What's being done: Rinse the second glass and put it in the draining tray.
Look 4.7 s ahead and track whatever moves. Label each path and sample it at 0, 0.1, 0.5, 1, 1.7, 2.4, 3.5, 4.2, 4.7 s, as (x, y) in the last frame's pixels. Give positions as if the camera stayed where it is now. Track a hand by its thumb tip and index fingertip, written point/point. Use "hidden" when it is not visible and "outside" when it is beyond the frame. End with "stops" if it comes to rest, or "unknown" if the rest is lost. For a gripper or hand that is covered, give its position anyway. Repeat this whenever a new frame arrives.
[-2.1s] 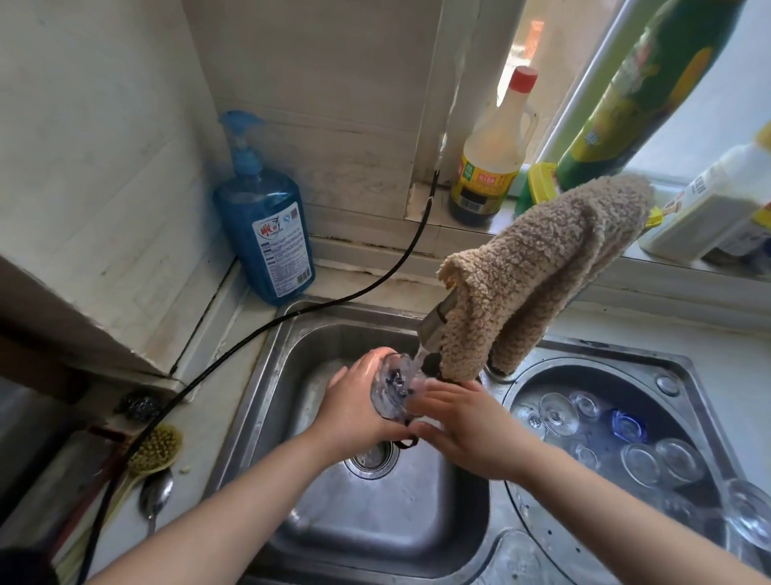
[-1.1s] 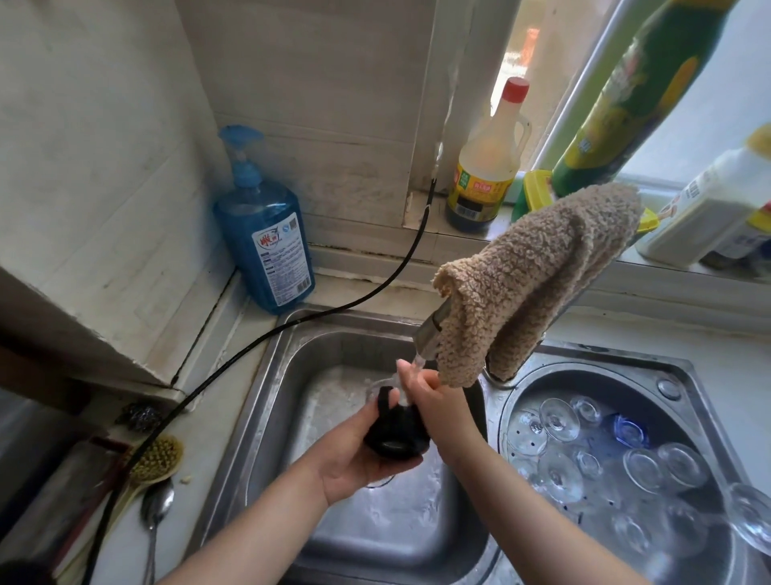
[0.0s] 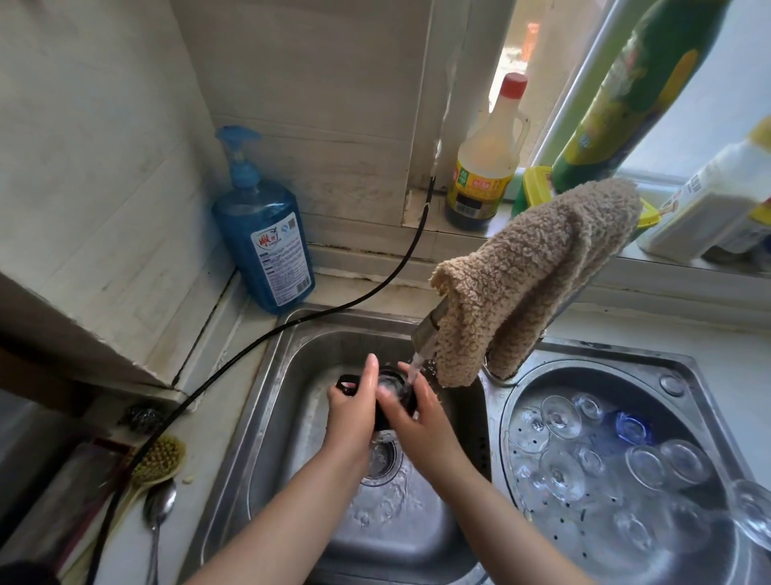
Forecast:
glass cup with black base and handle: (387, 397) (391, 395) (392, 402) (392, 407) (395, 400) (407, 400) (401, 401) (390, 417) (401, 397)
left hand: (373, 353)/(360, 378) (366, 354)/(358, 376) (370, 367)/(362, 379) (372, 351)/(379, 372) (363, 361)/(380, 347) (411, 357)/(428, 385) (385, 362)/(406, 370) (383, 388)/(393, 395) (398, 368)/(396, 379)
right hand: (380, 383)/(388, 370) (381, 386)/(387, 372) (380, 394)/(372, 374) (386, 379)/(391, 383) (391, 373)/(388, 374) (390, 415)/(415, 356) (394, 388)/(395, 366) (428, 371)/(409, 376) (387, 437)/(373, 389)

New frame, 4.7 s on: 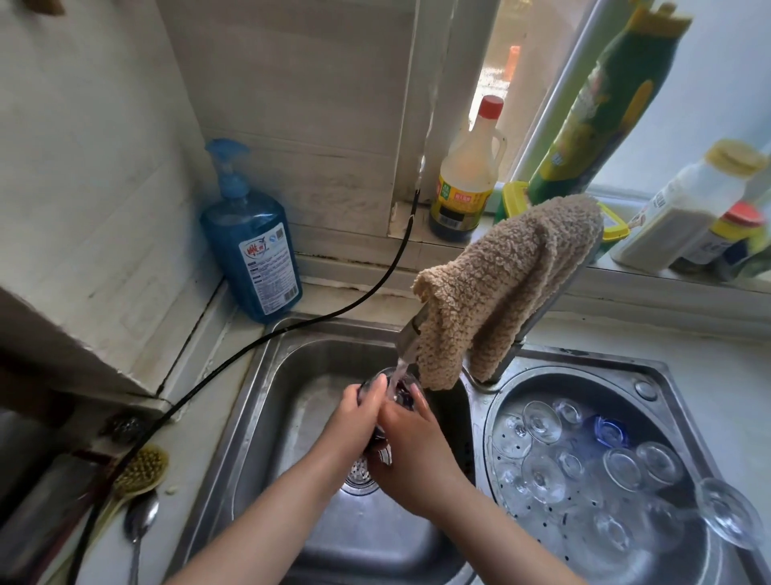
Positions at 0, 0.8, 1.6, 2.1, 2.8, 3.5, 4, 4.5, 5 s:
glass cup with black base and handle: (385, 403) (377, 392) (380, 426) (394, 430) (355, 396) (408, 401) (387, 413) (379, 410) (387, 406)
left hand: (382, 374)/(380, 386) (370, 354)/(368, 377) (377, 372)/(394, 406) (386, 383)/(394, 397) (375, 391)/(378, 418) (392, 399)/(402, 409) (387, 398)/(387, 392) (393, 460)/(390, 374) (395, 438)/(379, 376)
right hand: (371, 441)/(357, 395) (373, 461)/(350, 415) (371, 441)/(367, 442) (416, 398)/(386, 403) (370, 359)/(355, 375) (378, 424)/(407, 382) (379, 433)/(396, 391) (391, 450)/(383, 441) (420, 466)/(400, 423)

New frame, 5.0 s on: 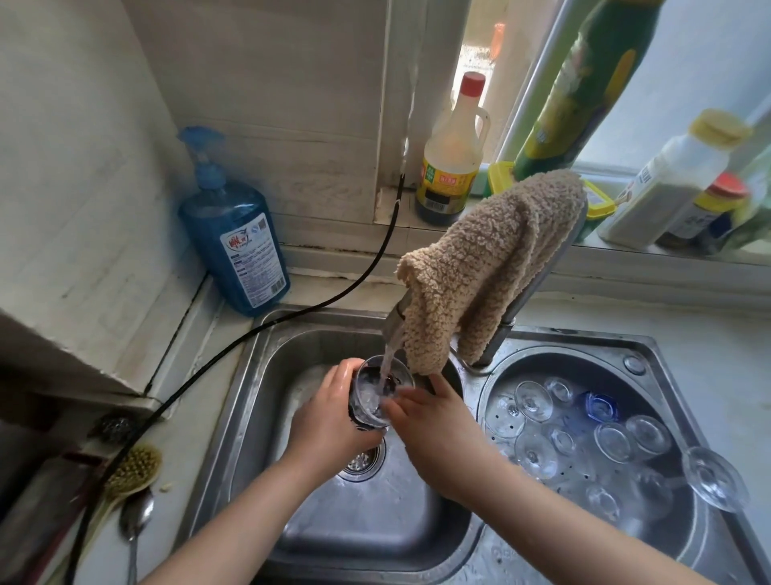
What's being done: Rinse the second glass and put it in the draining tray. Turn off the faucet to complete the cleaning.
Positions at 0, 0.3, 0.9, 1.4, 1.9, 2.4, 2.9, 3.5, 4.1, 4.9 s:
glass cup with black base and handle: (379, 393) (380, 400) (372, 404) (373, 418) (381, 389) (392, 413) (568, 496) (583, 515) (556, 511) (566, 520)
left hand: (388, 425)/(370, 364) (385, 431)/(370, 380) (389, 445)/(360, 390) (398, 412)/(399, 425) (352, 357)/(393, 376) (370, 369)/(397, 382) (469, 456)/(476, 454) (501, 527)/(497, 460) (482, 526)/(497, 461) (464, 451)/(447, 431)
right hand: (415, 451)/(393, 409) (365, 458)/(348, 385) (385, 444)/(367, 420) (378, 469)/(383, 388) (371, 399)/(380, 387) (382, 392)/(387, 408) (541, 525)/(575, 472) (558, 516)/(595, 496) (536, 515)/(559, 490) (541, 356)/(527, 337)

